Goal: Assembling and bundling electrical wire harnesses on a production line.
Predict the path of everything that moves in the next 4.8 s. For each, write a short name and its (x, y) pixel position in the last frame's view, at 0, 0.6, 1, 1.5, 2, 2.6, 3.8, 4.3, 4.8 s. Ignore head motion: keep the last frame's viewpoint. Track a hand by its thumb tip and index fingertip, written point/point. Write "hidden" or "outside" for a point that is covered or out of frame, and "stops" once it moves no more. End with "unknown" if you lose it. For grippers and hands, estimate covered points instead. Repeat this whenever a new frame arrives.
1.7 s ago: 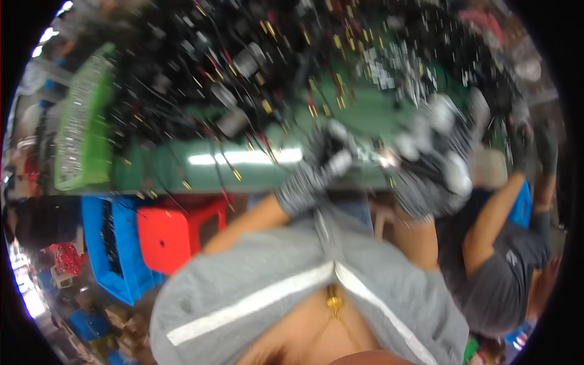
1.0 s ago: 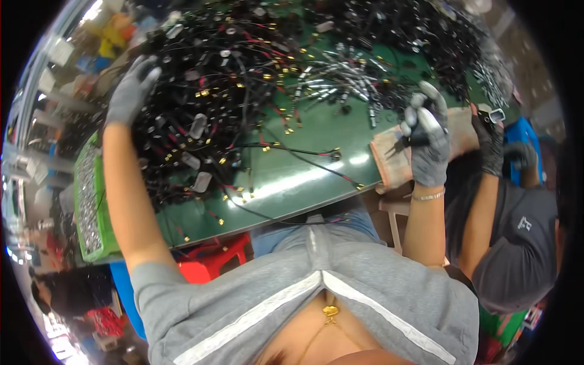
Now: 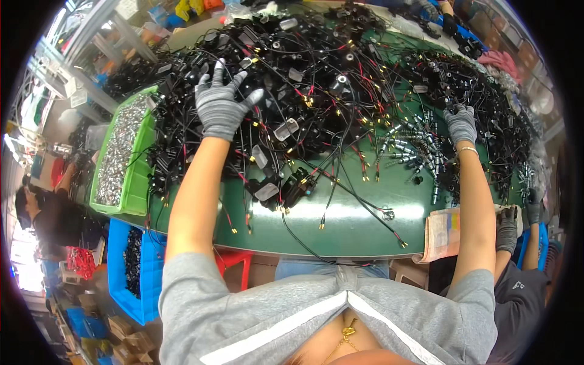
black-handled circlip pliers: hidden hidden hidden hidden hidden (406, 216) (429, 209) (430, 207) (431, 213)
black plastic housing: hidden (444, 158) (310, 214) (342, 223) (350, 228) (330, 219) (329, 238) (335, 243) (338, 243)
metal pin with spring: hidden hidden hidden hidden (431, 150) (322, 206) (326, 229) hidden hidden
left hand: (259, 96)/(241, 74) (326, 145)/(316, 102) (297, 214)/(305, 179) (357, 240)/(350, 205) (361, 245)/(360, 209) (346, 239)/(339, 195) (318, 219)/(331, 234) (336, 230)/(338, 240) (340, 231)/(348, 226)
right hand: (444, 112)/(456, 106) (425, 183)/(434, 147) (378, 212)/(378, 189) (427, 151)/(439, 134) (423, 155)/(427, 155) (378, 221)/(395, 190) (452, 197)/(468, 162) (467, 205)/(472, 162) (451, 199)/(469, 163)

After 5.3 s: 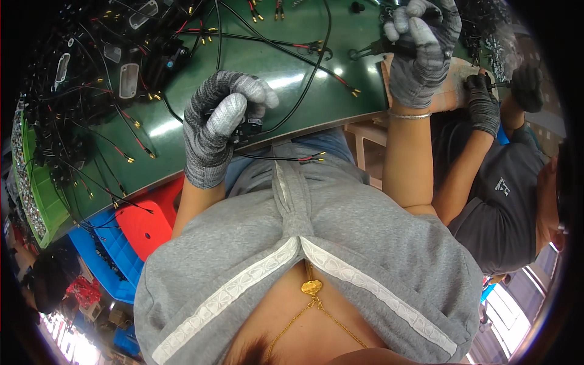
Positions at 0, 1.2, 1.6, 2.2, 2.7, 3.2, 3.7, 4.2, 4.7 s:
black-handled circlip pliers: (394, 47) (381, 60) (379, 59) (381, 56) (390, 49) (385, 38) (303, 60) (284, 62) (407, 40)
black plastic housing: (246, 125) (235, 93) (239, 93) (240, 93) (244, 94) (255, 96) (262, 100) stops
metal pin with spring: hidden (228, 83) (234, 83) (236, 83) (243, 85) (259, 83) (269, 88) (271, 88) (264, 100)
small black circlip: (353, 55) (353, 55) (353, 55) (353, 55) (346, 68) (301, 66) (238, 103) hidden hidden
left hand: (240, 103)/(257, 93) (274, 100)/(220, 56) (275, 106)/(228, 55) (274, 106)/(229, 56) (278, 106)/(238, 55) (287, 116)/(251, 67) (292, 117)/(259, 66) (292, 122)/(261, 69) (288, 122)/(263, 72)
right hand: (455, 44)/outside (436, 40)/outside (418, 32)/outside (447, 42)/(433, 0) (432, 14)/outside unknown

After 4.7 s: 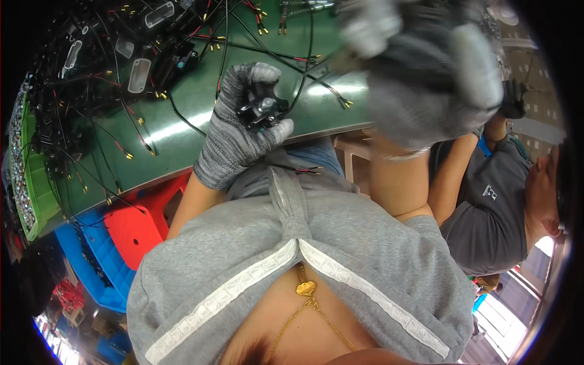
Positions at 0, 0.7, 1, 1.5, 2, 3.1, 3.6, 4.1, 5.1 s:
black-handled circlip pliers: (401, 53) (363, 76) (331, 81) (330, 80) (313, 71) (328, 88) (312, 98) (422, 93) hidden
black plastic housing: (263, 108) (273, 104) (276, 106) (275, 105) (264, 105) (272, 132) (261, 138) hidden hidden
metal pin with spring: (266, 106) (282, 100) hidden hidden hidden hidden hidden hidden hidden
left hand: (287, 129)/(267, 80) (293, 126)/(286, 79) (297, 135)/(275, 61) (297, 129)/(280, 74) (292, 127)/(272, 74) (290, 148)/(276, 111) (285, 150)/(266, 118) unknown
right hand: (457, 39)/outside (320, 98)/(326, 82) (300, 108)/(296, 85) (299, 103)/(295, 75) (293, 96)/(282, 69) (406, 46)/outside (319, 29)/outside (455, 82)/(452, 56) outside

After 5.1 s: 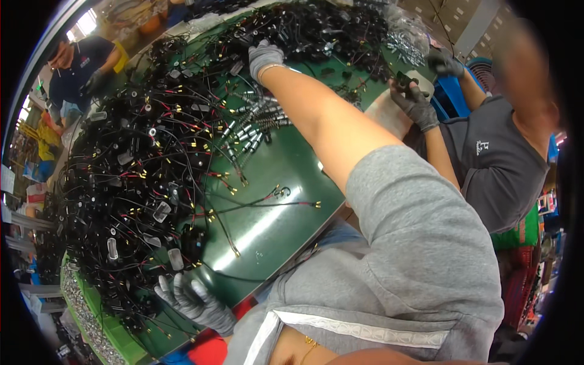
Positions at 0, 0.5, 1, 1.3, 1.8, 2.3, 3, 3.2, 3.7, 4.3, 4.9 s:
black-handled circlip pliers: hidden hidden hidden hidden hidden (304, 196) (283, 200) (299, 186) (325, 173) (321, 181) (315, 179)
black plastic housing: hidden hidden (224, 254) (232, 248) (235, 239) (245, 237) (237, 237) (231, 242) hidden hidden hidden
metal pin with spring: hidden hidden hidden hidden (259, 142) (266, 222) (252, 216) (270, 202) (295, 187) (296, 196) (288, 193)
left hand: (192, 282)/(179, 277) (241, 283)/(199, 274) (255, 245)/(216, 230) (267, 246)/(220, 223) (268, 234)/(230, 221) (271, 234)/(235, 222) (267, 230)/(230, 219) (260, 233)/(215, 223) (281, 210)/(269, 197) (280, 206)/(272, 194) (277, 207)/(265, 193)
right hand: (257, 65)/(256, 53) (245, 96)/(242, 75) (294, 142)/(284, 128) (270, 139)/(265, 126) (269, 137)/(264, 130) (279, 219)/(287, 209) (265, 213)/(267, 200) (282, 199)/(288, 188) (309, 181)/(309, 169) (306, 190)/(306, 177) (296, 190)/(295, 177)

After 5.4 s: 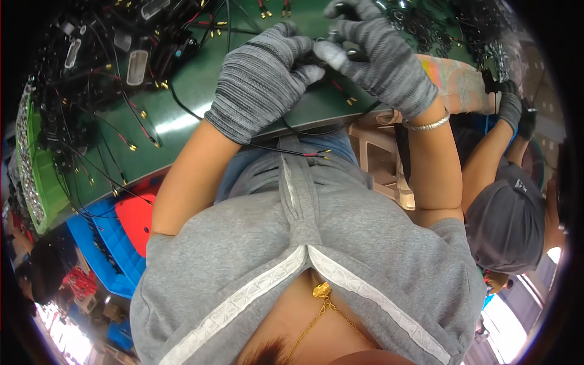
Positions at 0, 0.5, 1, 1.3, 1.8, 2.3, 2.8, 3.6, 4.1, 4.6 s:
black-handled circlip pliers: (356, 53) (374, 65) (396, 68) (376, 84) (398, 30) (378, 35) (375, 34) (380, 30) (382, 45) (378, 48)
black plastic housing: hidden hidden hidden (268, 82) (255, 65) (274, 76) (269, 78) (272, 84) (278, 85) (270, 78)
metal pin with spring: (324, 46) (340, 49) (339, 52) (305, 68) (257, 59) (267, 63) (256, 69) hidden hidden hidden
small black circlip: hidden hidden hidden hidden (336, 47) (336, 47) (336, 47) (345, 54) (345, 54) (334, 64)
left hand: (319, 70)/(305, 45) (319, 68)/(312, 47) (318, 77)/(317, 44) (325, 118)/(286, 21) (311, 78)/(246, 22) (257, 45)/(271, 39) (242, 44)/(266, 43) (254, 54)/(270, 58) (272, 61)/(271, 53) (287, 67)/(276, 44)
right hand: (322, 55)/(340, 42) (335, 53)/(339, 42) (356, 44)/(357, 34) (320, 64)/(328, 33) (356, 39)/outside (391, 25)/outside (391, 23)/outside (390, 3)/outside (402, 16)/(431, 4) (416, 39)/outside

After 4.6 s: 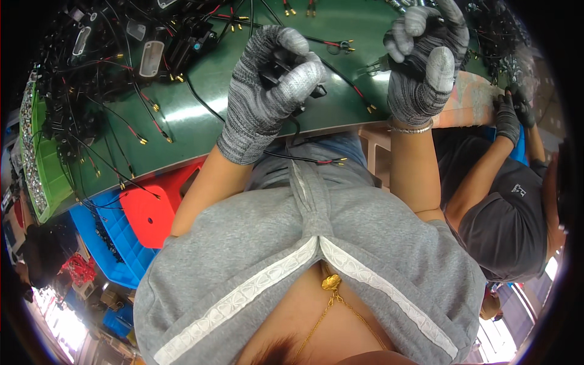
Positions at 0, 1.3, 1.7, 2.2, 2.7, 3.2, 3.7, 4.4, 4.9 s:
black-handled circlip pliers: (406, 62) (430, 63) (377, 46) (384, 36) (353, 45) (363, 70) (361, 67) (341, 46) (353, 56)
black plastic housing: (294, 80) (301, 87) (295, 88) (304, 87) (305, 89) (295, 94) (309, 99) (299, 88) (309, 107)
metal pin with spring: hidden (295, 68) (289, 80) (299, 77) hidden hidden hidden hidden hidden
small black circlip: (360, 72) (364, 64) (272, 89) (280, 84) hidden hidden hidden hidden hidden
left hand: (313, 71)/(302, 46) (283, 44)/(301, 45) (265, 47)/(303, 51) (278, 35)/(312, 53) (282, 40)/(312, 54) (270, 40)/(310, 65) (299, 47)/(322, 73) (339, 120)/(313, 67) (334, 116)/(318, 86)

